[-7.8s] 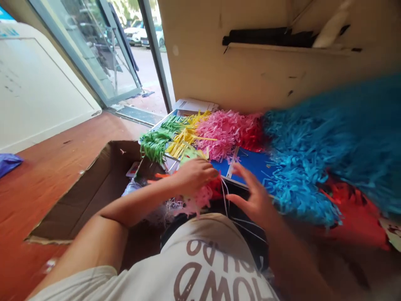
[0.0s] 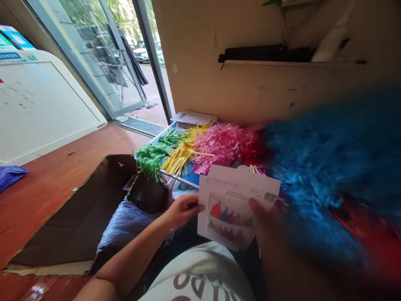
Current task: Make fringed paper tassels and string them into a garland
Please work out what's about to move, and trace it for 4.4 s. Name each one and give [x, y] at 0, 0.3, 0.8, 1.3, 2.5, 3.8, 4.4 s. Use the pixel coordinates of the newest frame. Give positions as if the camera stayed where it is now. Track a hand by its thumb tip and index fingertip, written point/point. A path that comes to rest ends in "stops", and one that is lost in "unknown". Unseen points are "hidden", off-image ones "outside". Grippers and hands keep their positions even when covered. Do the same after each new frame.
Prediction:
white printed packaging envelope: [233, 207] [235, 222] [240, 219] [238, 227] [242, 230] [243, 222] [202, 235]
left hand: [206, 207]/[208, 205] [224, 195]/[222, 186] [243, 196]/[241, 188] [252, 197]/[248, 192] [249, 211]/[247, 205] [240, 205]/[242, 201] [177, 229]/[187, 227]
right hand: [249, 199]/[249, 192] [248, 211]/[247, 205] [254, 214]/[260, 207] [248, 201]/[246, 199] [256, 208]/[259, 208] [256, 257]/[252, 257] [215, 248]/[209, 227]

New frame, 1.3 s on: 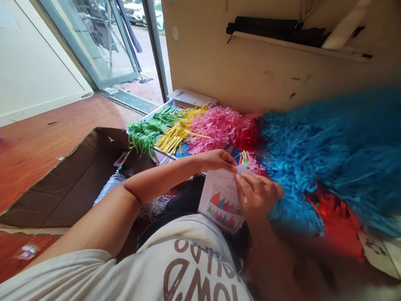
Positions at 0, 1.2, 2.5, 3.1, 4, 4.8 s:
white printed packaging envelope: [224, 199] [228, 202] [230, 196] [192, 202] [171, 205] [183, 215]
left hand: [241, 174]/[237, 171] [236, 186]/[235, 182] [229, 182]/[230, 179] [170, 191]/[178, 194] [150, 206]/[146, 203] [159, 200]/[159, 196]
right hand: [237, 179]/[235, 176] [243, 184]/[245, 184] [237, 222]/[234, 222] [202, 216]/[198, 197] [153, 238]/[153, 211] [184, 233]/[177, 214]

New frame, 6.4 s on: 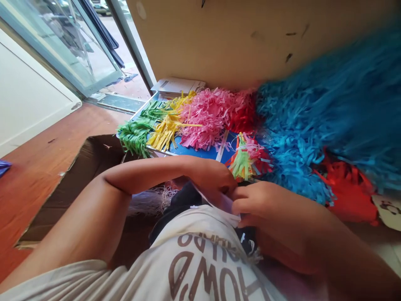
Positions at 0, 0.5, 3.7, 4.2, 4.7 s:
white printed packaging envelope: [219, 203] [233, 198] [216, 202] [224, 204] [223, 212]
left hand: [222, 209]/[227, 202] [209, 196]/[207, 190] [203, 203]/[201, 201] [186, 199]/[187, 196] [196, 205]/[198, 205]
right hand: [239, 225]/[237, 221] [256, 198]/[253, 195] unknown

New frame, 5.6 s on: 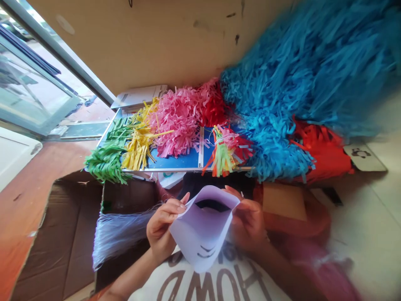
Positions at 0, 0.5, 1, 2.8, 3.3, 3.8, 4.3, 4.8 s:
white printed packaging envelope: [203, 227] [197, 218] [204, 216] [187, 270] [155, 285] [186, 181] [189, 171] [186, 162]
left hand: [178, 226]/[179, 225] [171, 216]/[175, 219] [174, 227]/[175, 223] [164, 271]/[172, 276] [131, 293]/[145, 291] [169, 224]/[166, 210] [184, 203]/[184, 204] [183, 201]/[184, 204]
right hand: [229, 214]/[238, 209] [228, 220]/[234, 215] [238, 212]/[247, 210] unknown

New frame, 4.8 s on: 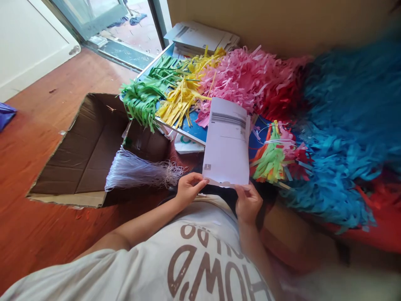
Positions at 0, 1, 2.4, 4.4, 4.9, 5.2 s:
white printed packaging envelope: [227, 143] [234, 144] [224, 145] [290, 233] [254, 184] [266, 184]
left hand: [209, 180]/[204, 182] [222, 191]/[220, 180] [228, 196]/[220, 177] [286, 202]/[282, 203] [273, 167]/[265, 159] [278, 172]/[273, 158]
right hand: [236, 183]/[238, 188] [236, 181]/[249, 188] [232, 182]/[247, 187] [324, 221]/[341, 184] [311, 173]/[298, 170] [315, 172]/[312, 174]

